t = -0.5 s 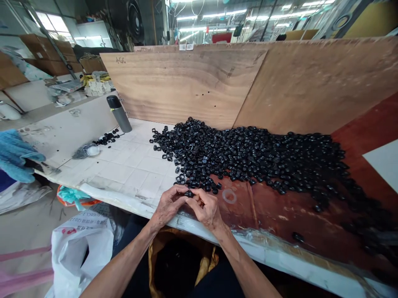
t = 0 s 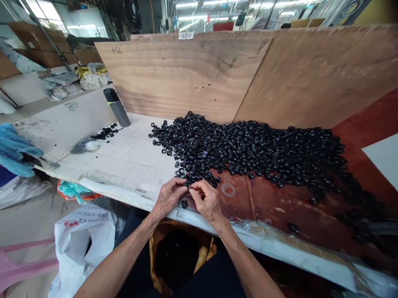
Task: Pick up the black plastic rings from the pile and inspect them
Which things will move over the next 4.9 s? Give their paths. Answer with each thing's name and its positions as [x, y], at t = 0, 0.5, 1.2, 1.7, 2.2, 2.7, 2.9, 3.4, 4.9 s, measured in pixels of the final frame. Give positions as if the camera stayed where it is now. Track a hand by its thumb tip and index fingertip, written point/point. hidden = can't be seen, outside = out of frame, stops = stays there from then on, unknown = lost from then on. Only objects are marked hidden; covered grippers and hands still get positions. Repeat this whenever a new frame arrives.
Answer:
black plastic ring: [188, 185] [185, 186] [186, 188] [186, 181] [187, 182] [189, 182] [188, 184] [187, 184] [183, 199]
left hand: [186, 188]/[186, 183] [184, 186]/[183, 183] [184, 184]/[183, 181] [185, 185]/[184, 179] [186, 187]/[184, 181] [188, 188]/[187, 183] [187, 187]/[186, 182] [186, 186]/[185, 181] [182, 202]/[185, 198]
right hand: [193, 191]/[192, 194] [191, 197]/[183, 191] [187, 194]/[186, 188] [187, 184]/[189, 181] [192, 185]/[190, 183] [191, 184]/[190, 180] [191, 186]/[188, 183] [189, 187]/[187, 185] [189, 204]/[185, 201]

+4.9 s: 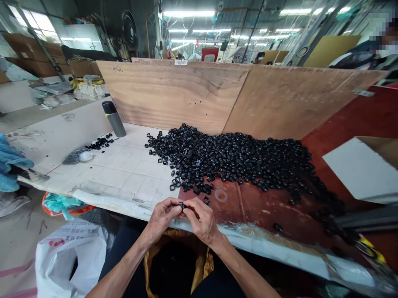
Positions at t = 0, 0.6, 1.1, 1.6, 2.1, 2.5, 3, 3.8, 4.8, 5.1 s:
black plastic ring: [206, 200] [206, 200] [204, 201] [191, 201] [183, 204] [184, 198] stops
left hand: [181, 208]/[183, 205] [174, 269]/[188, 266] [173, 190]/[170, 184] [175, 201]/[175, 190] [185, 207]/[186, 200] [183, 204]/[182, 194] [187, 204]/[182, 197] [186, 205]/[185, 200] stops
right hand: [187, 210]/[183, 207] [181, 256]/[185, 267] [203, 204]/[203, 197] [199, 206]/[193, 201] [206, 194]/[206, 190] [193, 199]/[189, 193] [190, 200]/[184, 196] [189, 202]/[186, 204] stops

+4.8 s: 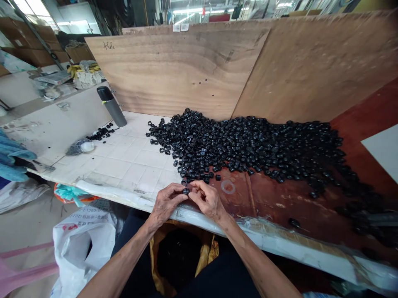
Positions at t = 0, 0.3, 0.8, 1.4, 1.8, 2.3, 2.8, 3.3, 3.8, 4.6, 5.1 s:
black plastic ring: hidden hidden hidden [185, 183] [197, 182] stops
left hand: [186, 196]/[185, 191] [187, 197]/[187, 194] [185, 197]/[187, 193] [188, 218]/[188, 219] [195, 185]/[197, 180] [195, 189]/[197, 182] [195, 186]/[193, 181] [195, 187]/[193, 180] [195, 188]/[194, 182] stops
right hand: [191, 193]/[191, 196] [191, 193]/[190, 195] [190, 195]/[190, 194] [204, 187]/[205, 190] [204, 186]/[201, 180] [206, 186]/[202, 180] [200, 187]/[198, 182] [199, 186]/[196, 182] [198, 186]/[198, 185] stops

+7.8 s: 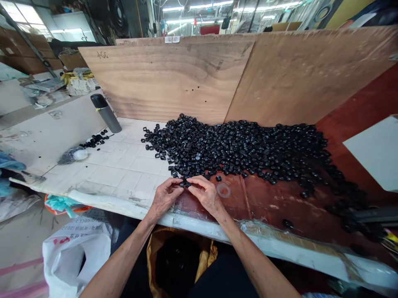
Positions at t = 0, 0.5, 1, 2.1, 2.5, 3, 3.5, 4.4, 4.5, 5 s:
black plastic ring: [184, 184] [185, 187] [185, 187] [183, 186] [185, 187] [182, 192] [181, 191] hidden hidden hidden
left hand: [183, 189]/[182, 182] [184, 191]/[186, 185] [186, 191]/[186, 185] [184, 191]/[184, 185] [184, 191]/[184, 186] [182, 197]/[183, 192] [181, 196]/[182, 190] [177, 208]/[190, 201] [182, 204]/[189, 196] [183, 199]/[180, 196]
right hand: [190, 188]/[186, 183] [189, 187]/[187, 188] [189, 188]/[185, 187] [188, 187]/[189, 194] [188, 189]/[187, 191] [186, 193]/[185, 195] [183, 193]/[185, 194] [185, 198]/[188, 206] [186, 195]/[188, 202] [182, 204]/[182, 199]

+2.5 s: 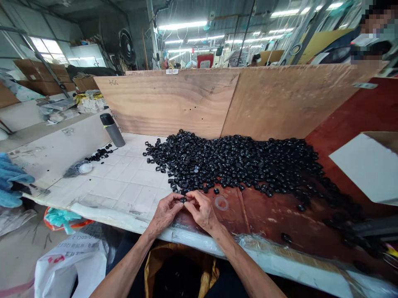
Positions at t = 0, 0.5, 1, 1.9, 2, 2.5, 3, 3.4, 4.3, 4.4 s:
left hand: [184, 203]/[184, 198] [181, 209]/[182, 204] [180, 208]/[181, 202] [177, 220]/[189, 213] [181, 217]/[188, 208] [182, 211]/[179, 208] [184, 214]/[183, 215] [181, 195]/[182, 190] [183, 203]/[185, 196] [184, 201]/[184, 197]
right hand: [187, 202]/[187, 203] [185, 205]/[185, 208] [182, 205]/[184, 206] [184, 210]/[187, 219] [185, 207]/[187, 214] [181, 215]/[181, 211] [199, 196]/[198, 190] [190, 200]/[189, 197] [192, 199]/[191, 195] [191, 199]/[188, 194]

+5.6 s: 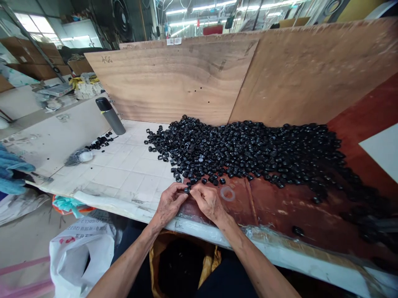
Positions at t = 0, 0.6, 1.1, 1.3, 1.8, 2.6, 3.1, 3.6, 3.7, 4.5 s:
left hand: [187, 194]/[189, 189] [187, 194]/[188, 189] [187, 195]/[190, 189] [185, 196]/[190, 189] [187, 195]/[188, 191] [185, 203]/[194, 195] [187, 196]/[188, 191] stops
right hand: [192, 189]/[194, 199] [191, 192]/[189, 190] [189, 192]/[191, 194] [189, 191]/[192, 194] [189, 195]/[188, 194] [189, 193]/[195, 199] [187, 195]/[187, 194] [189, 193]/[191, 198] [189, 193]/[188, 195] [188, 195]/[188, 194]

